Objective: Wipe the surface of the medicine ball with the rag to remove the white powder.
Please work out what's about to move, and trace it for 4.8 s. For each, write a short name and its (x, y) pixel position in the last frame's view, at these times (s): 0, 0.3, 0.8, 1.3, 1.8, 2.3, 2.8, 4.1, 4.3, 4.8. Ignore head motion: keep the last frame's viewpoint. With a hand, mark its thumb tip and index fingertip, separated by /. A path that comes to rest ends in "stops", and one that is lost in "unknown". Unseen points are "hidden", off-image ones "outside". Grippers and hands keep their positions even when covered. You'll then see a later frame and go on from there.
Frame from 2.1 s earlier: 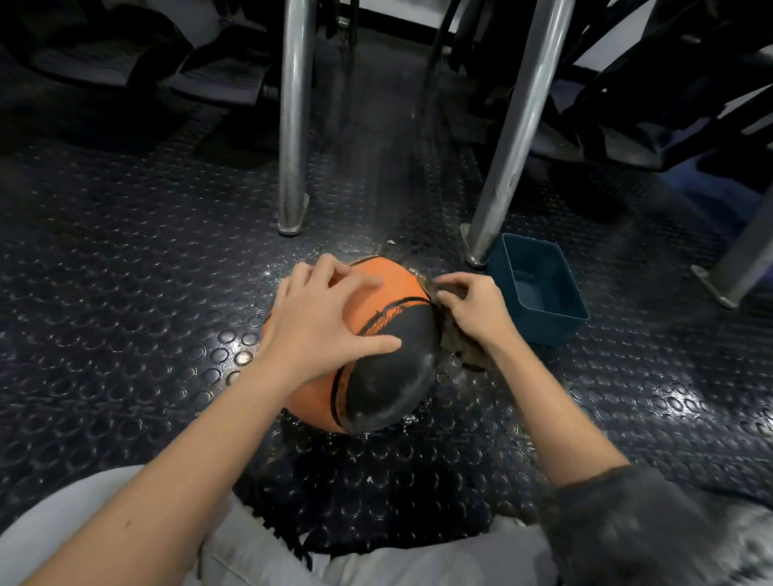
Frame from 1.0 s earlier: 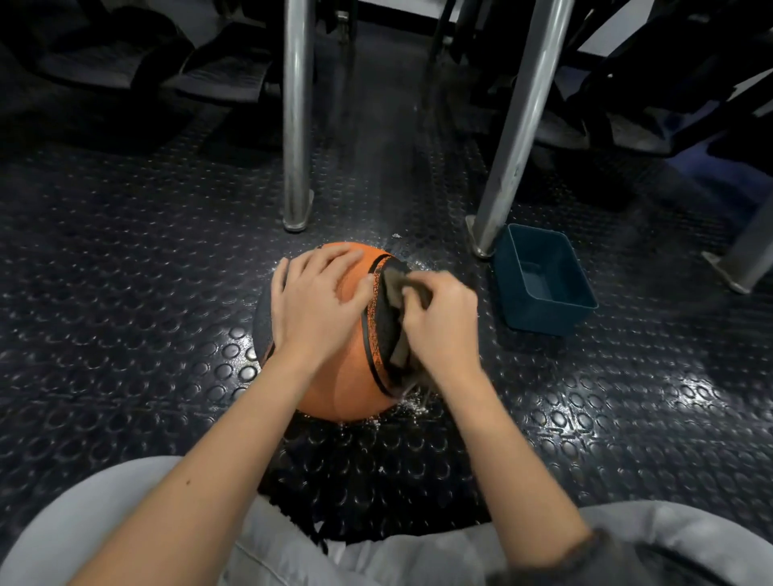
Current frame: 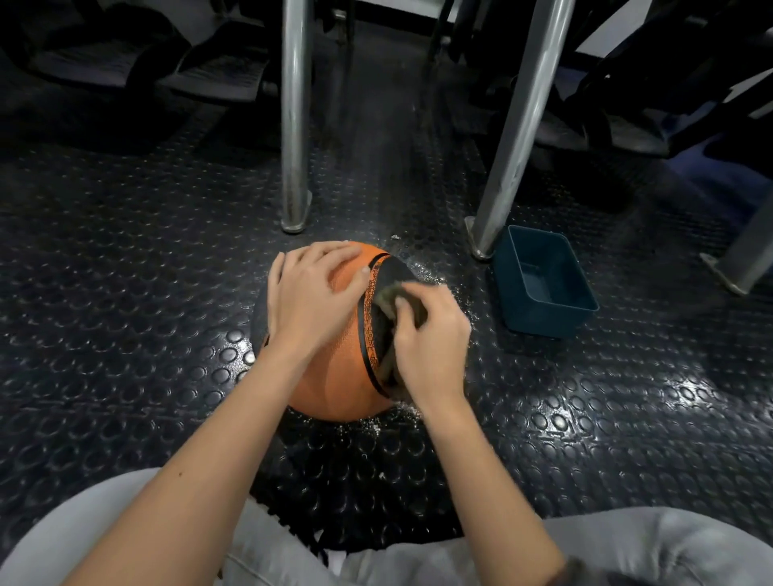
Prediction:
orange and black medicine ball: (344, 331) (346, 332) (347, 341) (352, 340) (355, 327) (379, 315) (384, 315) (411, 314) stops
olive green rag: (395, 324) (393, 361) (397, 332) (425, 319) (477, 339) (475, 355) (472, 337) (503, 333) (498, 326) (487, 326)
left hand: (368, 260)/(363, 241) (372, 264)/(369, 246) (375, 282)/(376, 262) (388, 284)/(388, 263) (323, 264)/(297, 260) (407, 268)/(378, 228) (348, 253)/(326, 227) (455, 293)/(414, 245) (456, 322)/(420, 243) (451, 315)/(417, 241)
right hand: (401, 300)/(397, 287) (399, 355)/(395, 339) (401, 300)/(395, 289) (425, 279)/(419, 269) (456, 292)/(453, 283) (481, 333)/(472, 321) (475, 304)/(466, 291) (497, 289)/(488, 273) (497, 283)/(486, 268) (487, 286)/(473, 275)

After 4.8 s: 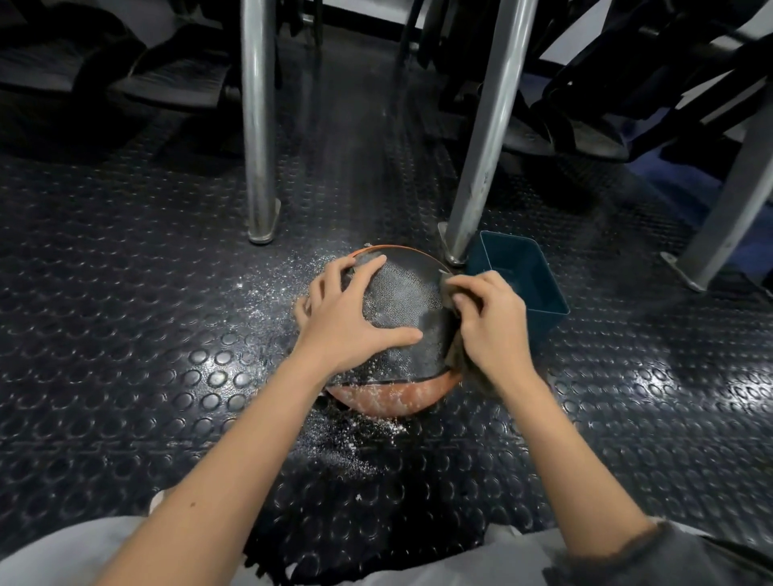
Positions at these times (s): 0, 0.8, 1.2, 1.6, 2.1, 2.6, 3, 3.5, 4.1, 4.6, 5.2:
orange and black medicine ball: (382, 331) (385, 335) (385, 335) (387, 338) (390, 336) (387, 339) (387, 338) (392, 341) stops
olive green rag: (460, 338) (434, 329) (434, 328) (450, 333) (474, 337) (442, 336) (441, 326) (460, 320) (456, 325) (413, 328) (465, 329)
left hand: (423, 330)/(386, 253) (427, 342)/(393, 258) (422, 349)/(387, 261) (420, 354)/(385, 264) (425, 353)/(391, 264) (419, 357)/(382, 265) (420, 358)/(381, 265) (427, 367)/(390, 271) (426, 375)/(391, 273) (421, 377)/(396, 275) (428, 371)/(403, 274)
right hand: (459, 298)/(445, 286) (446, 313)/(428, 305) (437, 320)/(422, 313) (451, 312)/(434, 305) (476, 303)/(458, 292) (452, 331)/(436, 321) (450, 308)/(433, 301) (461, 291)/(442, 285) (456, 293)/(437, 286) (425, 315)/(408, 307) (471, 283)/(452, 276)

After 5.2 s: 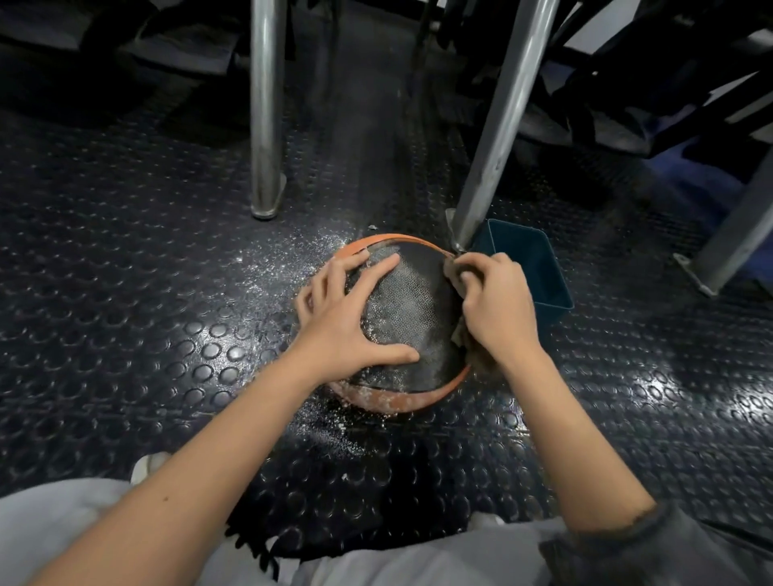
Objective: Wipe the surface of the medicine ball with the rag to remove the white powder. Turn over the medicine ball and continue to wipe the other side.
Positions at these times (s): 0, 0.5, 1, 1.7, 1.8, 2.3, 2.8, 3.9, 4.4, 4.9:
orange and black medicine ball: (388, 323) (385, 320) (385, 311) (381, 304) (380, 305) (386, 319) (388, 321) (380, 322) (380, 316) (381, 305)
olive green rag: (464, 314) (450, 339) (434, 343) (466, 327) (443, 333) (468, 309) (468, 322) (425, 324) (349, 262) (297, 236)
left hand: (421, 354)/(402, 253) (419, 349)/(386, 244) (412, 314)/(377, 234) (419, 300)/(370, 226) (418, 305)/(371, 229) (417, 342)/(386, 250) (423, 351)/(397, 251) (461, 280)/(432, 267) (333, 236)/(335, 214) (261, 211)/(293, 175)
right hand: (473, 267)/(454, 259) (456, 309)/(441, 297) (434, 307)/(421, 295) (469, 282)/(457, 270) (440, 293)/(423, 281) (464, 266)/(445, 256) (462, 272)/(445, 261) (447, 280)/(432, 264) (431, 264)/(426, 244) (435, 243)/(408, 234)

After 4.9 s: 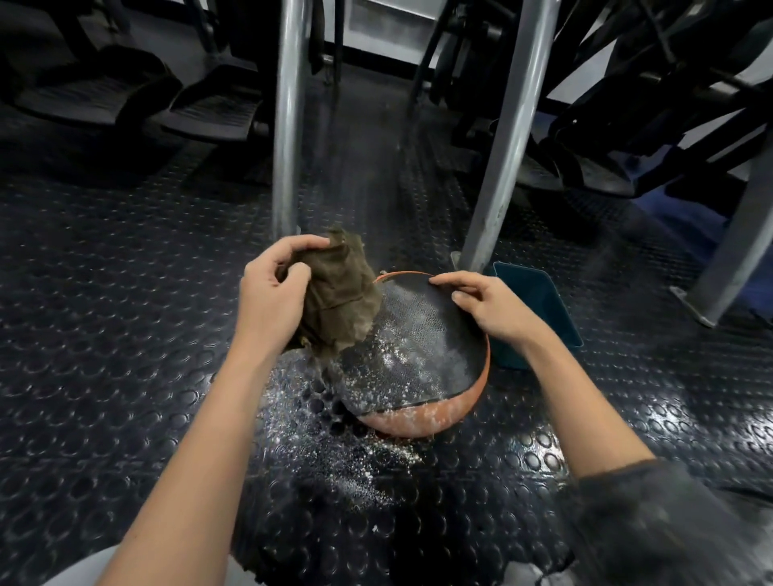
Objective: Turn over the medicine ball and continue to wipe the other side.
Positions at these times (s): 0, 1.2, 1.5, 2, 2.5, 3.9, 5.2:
orange and black medicine ball: (406, 354) (429, 370) stops
olive green rag: (335, 296) (388, 366) (398, 372) (400, 390) (397, 376) (387, 344) (365, 343)
left hand: (301, 275)/(333, 244) (410, 338)/(421, 318) (419, 353)/(424, 338) (429, 376)/(434, 366) (420, 346)/(428, 336) (401, 299)/(407, 289) (375, 318)/(386, 308)
right hand: (454, 294)/(428, 287) (439, 298)/(430, 286) (441, 298)/(431, 286) (445, 296)/(434, 284) (442, 296)/(435, 285) (454, 294)/(447, 288) (460, 296)/(453, 287)

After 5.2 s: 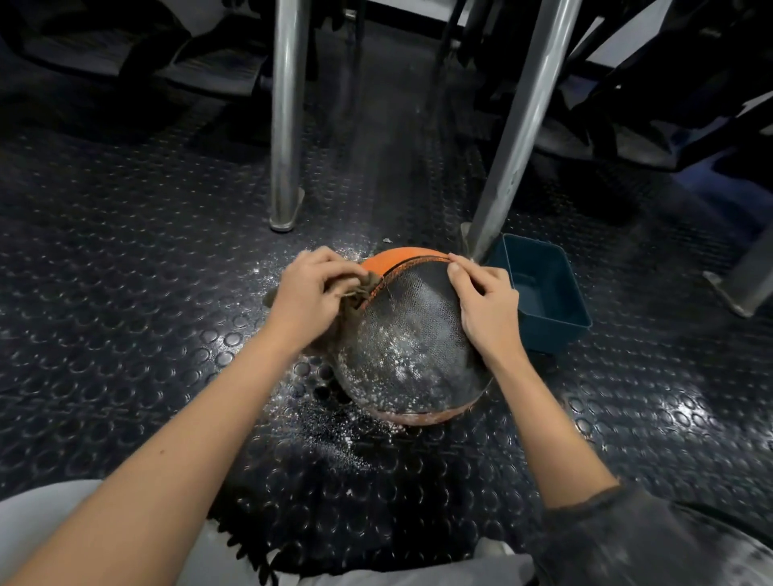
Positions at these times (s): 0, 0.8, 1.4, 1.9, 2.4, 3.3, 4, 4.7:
orange and black medicine ball: (409, 336) (408, 337) (418, 349) (416, 356) (412, 358) (408, 353) (411, 357) (417, 360)
olive green rag: (344, 304) (356, 322) (402, 376) (401, 356) (384, 323) (402, 395) (403, 305) (413, 339)
left hand: (356, 280)/(368, 270) (367, 272)/(378, 264) (441, 315)/(447, 311) (424, 312)/(430, 307) (401, 269)/(398, 261) (409, 356)/(424, 348) (398, 268)/(406, 255) (409, 302)/(413, 285)
right hand: (450, 260)/(444, 250) (443, 269)/(451, 265) (454, 272)/(436, 258) (455, 284)/(434, 265) (449, 288)/(434, 267) (429, 275)/(413, 260) (437, 284)/(425, 265) (455, 287)/(440, 268)

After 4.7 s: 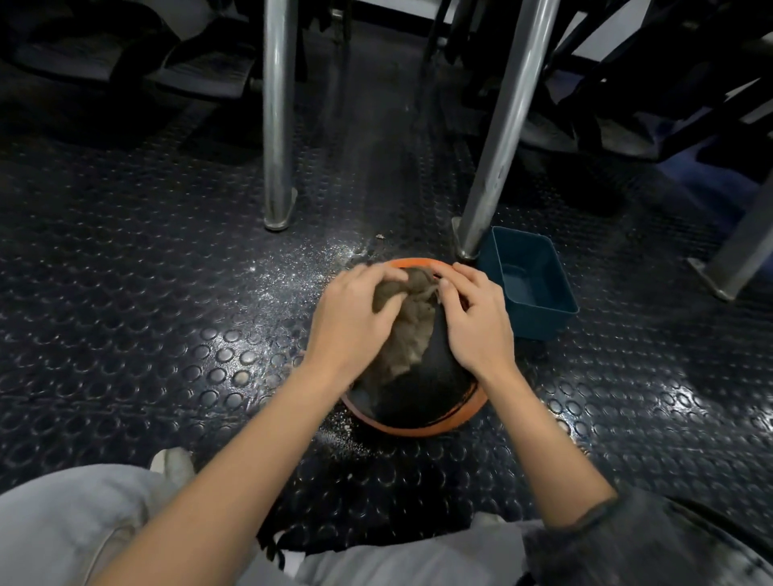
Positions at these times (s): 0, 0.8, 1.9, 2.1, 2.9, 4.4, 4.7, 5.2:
orange and black medicine ball: (411, 347) (412, 348) (414, 346) (413, 346) (408, 337) (422, 351) (416, 351) (428, 351)
olive green rag: (406, 326) (412, 346) (428, 335) (442, 341) (499, 273) (485, 315) (458, 352) (469, 343)
left hand: (401, 291)/(404, 276) (406, 311)/(409, 294) (384, 296)/(372, 254) (421, 331)/(390, 268) (416, 308)/(393, 254) (453, 365)/(434, 264) (455, 372)/(433, 268) (468, 368)/(449, 268)
right hand: (444, 276)/(430, 259) (452, 278)/(436, 259) (446, 307)/(450, 284) (484, 298)/(477, 283) (505, 255)/(529, 205) (465, 278)/(464, 269) (439, 320)/(433, 311) (456, 311)/(450, 303)

